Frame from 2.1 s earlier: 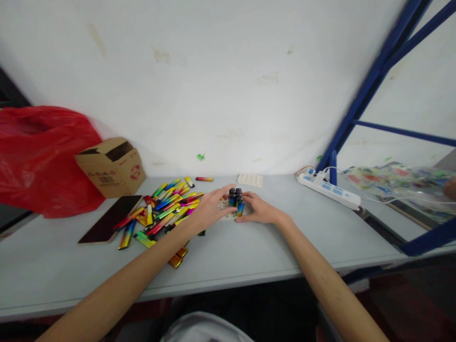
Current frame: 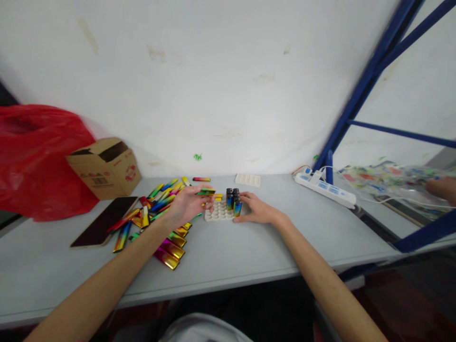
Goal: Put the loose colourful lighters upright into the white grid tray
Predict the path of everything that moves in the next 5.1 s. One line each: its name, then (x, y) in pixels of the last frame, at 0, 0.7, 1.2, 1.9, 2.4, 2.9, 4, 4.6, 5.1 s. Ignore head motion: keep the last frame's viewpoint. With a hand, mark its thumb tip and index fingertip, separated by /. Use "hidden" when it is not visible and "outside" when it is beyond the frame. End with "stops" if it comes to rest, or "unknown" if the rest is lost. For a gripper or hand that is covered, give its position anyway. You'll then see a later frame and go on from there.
green and gold lighter: (204, 193) (207, 193) (207, 199) (213, 203) (214, 201) (230, 204) stops
red and gold lighter: (202, 179) (202, 179) (202, 179) (202, 179) (202, 179) (202, 179) (201, 178) (205, 172) (206, 197)
left hand: (202, 188)/(213, 190) (208, 183)/(213, 195) (210, 187)/(209, 207) (214, 196)/(214, 209) (215, 190)/(219, 203) (227, 206)/(231, 202) (197, 181)/(199, 180) (206, 176)/(207, 175) (212, 186)/(214, 191)

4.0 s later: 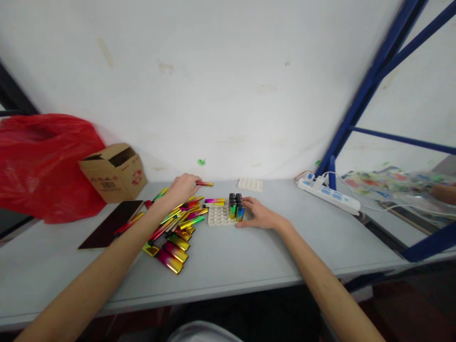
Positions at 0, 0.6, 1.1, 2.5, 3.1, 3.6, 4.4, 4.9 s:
red and gold lighter: (204, 183) (208, 177) (210, 202) (216, 202) (232, 211) (233, 214) stops
magenta and gold lighter: (214, 200) (214, 200) (214, 200) (214, 200) (214, 200) (214, 200) (213, 201) (211, 191)
left hand: (201, 186)/(203, 185) (210, 182)/(211, 180) (216, 191)/(218, 197) (224, 199)/(221, 205) (230, 207)/(232, 205) (234, 215)/(235, 207) (215, 203)/(218, 202) (212, 186)/(210, 186)

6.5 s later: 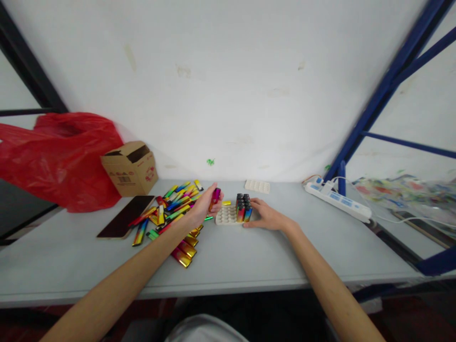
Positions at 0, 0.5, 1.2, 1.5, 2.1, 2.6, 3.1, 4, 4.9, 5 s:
magenta and gold lighter: (216, 197) (212, 198) (214, 200) (219, 201) (232, 202) stops
gold lighter: (225, 203) (225, 203) (225, 203) (225, 203) hidden hidden (215, 202) (214, 195) stops
left hand: (219, 185)/(220, 199) (216, 192)/(212, 202) (220, 191)/(217, 200) (224, 191)/(222, 200) (233, 201)/(233, 197) (233, 202)/(236, 200) (217, 199)/(221, 196) (217, 196)/(218, 195) (217, 191)/(214, 202) (216, 191)/(213, 201)

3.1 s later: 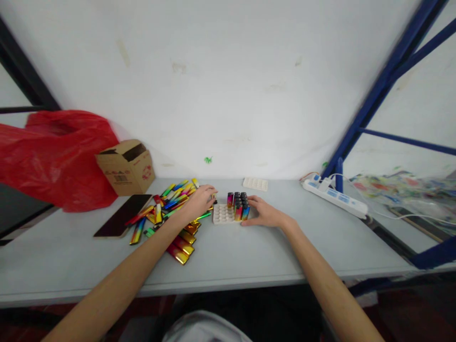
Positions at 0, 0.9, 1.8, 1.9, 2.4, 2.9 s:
gold lighter: (212, 200) (212, 193) (211, 195) (210, 194) (213, 196) (229, 203)
left hand: (215, 197)/(219, 194) (215, 194)/(216, 194) (214, 189)/(212, 200) (214, 189)/(211, 199) (221, 190)/(220, 192) (231, 202)/(235, 199)

